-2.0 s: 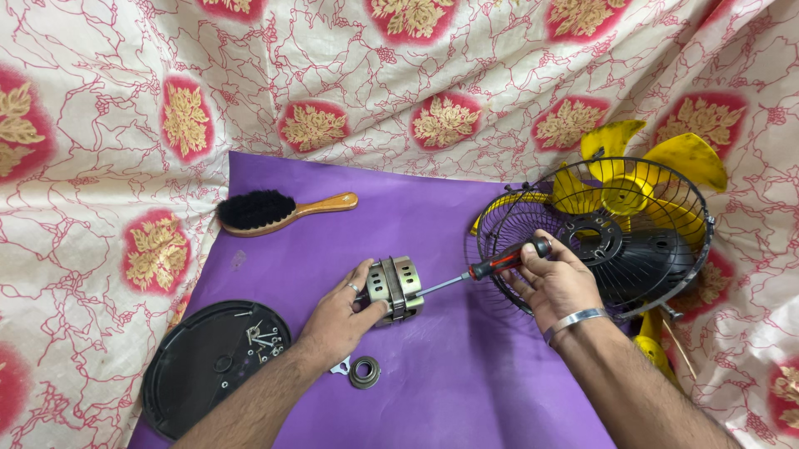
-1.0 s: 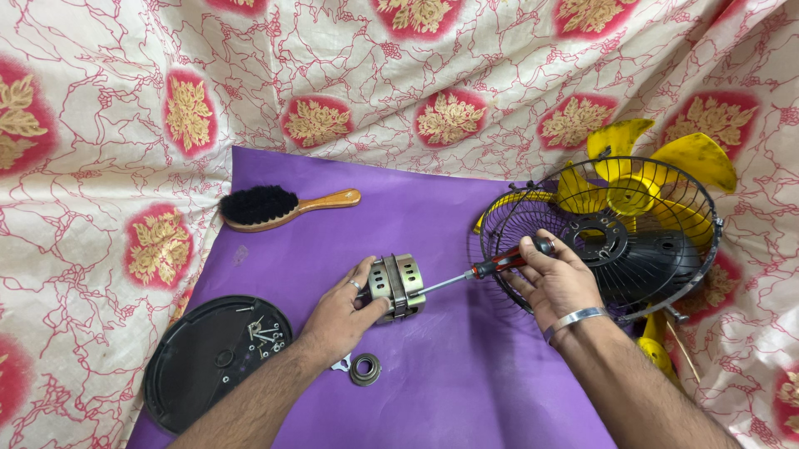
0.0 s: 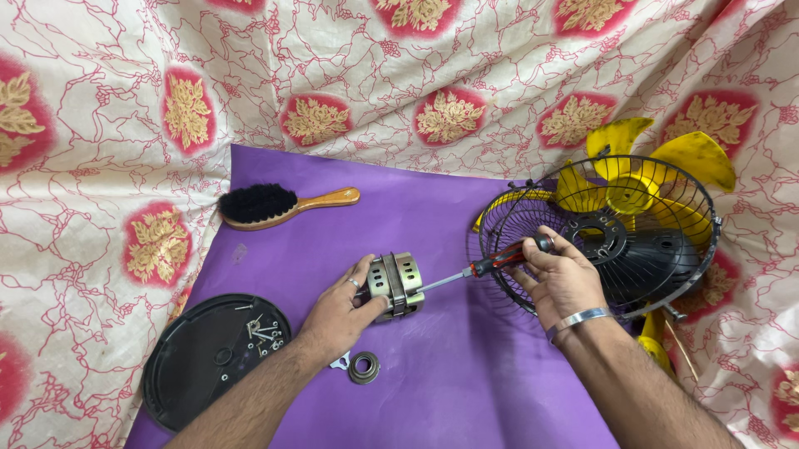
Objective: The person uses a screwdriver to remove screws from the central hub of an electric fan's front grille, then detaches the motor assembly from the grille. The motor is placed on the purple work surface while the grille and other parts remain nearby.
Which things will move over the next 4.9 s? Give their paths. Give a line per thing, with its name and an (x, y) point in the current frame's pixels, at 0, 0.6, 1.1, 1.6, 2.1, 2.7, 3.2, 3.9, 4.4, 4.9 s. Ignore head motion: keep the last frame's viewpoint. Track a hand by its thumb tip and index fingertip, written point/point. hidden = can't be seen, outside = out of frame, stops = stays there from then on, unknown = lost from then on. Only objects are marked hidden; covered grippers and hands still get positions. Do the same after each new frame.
red and black screwdriver: (482, 266) (484, 267) (482, 264) (506, 235) (448, 295) (427, 270) stops
left hand: (384, 302)/(367, 256) (385, 303)/(369, 257) (383, 301)/(366, 256) (384, 301)/(367, 256) (379, 288)/(364, 252) (389, 305)/(382, 295) (388, 304)/(380, 295) (384, 296)/(371, 285) (383, 290)/(369, 289) (383, 292)/(366, 297)
right hand: (532, 247)/(541, 228) (530, 246)/(542, 224) (533, 240)/(538, 216) (561, 236)/(567, 242) (463, 329)/(466, 317) (412, 294)/(416, 290) (410, 287)/(422, 294) stops

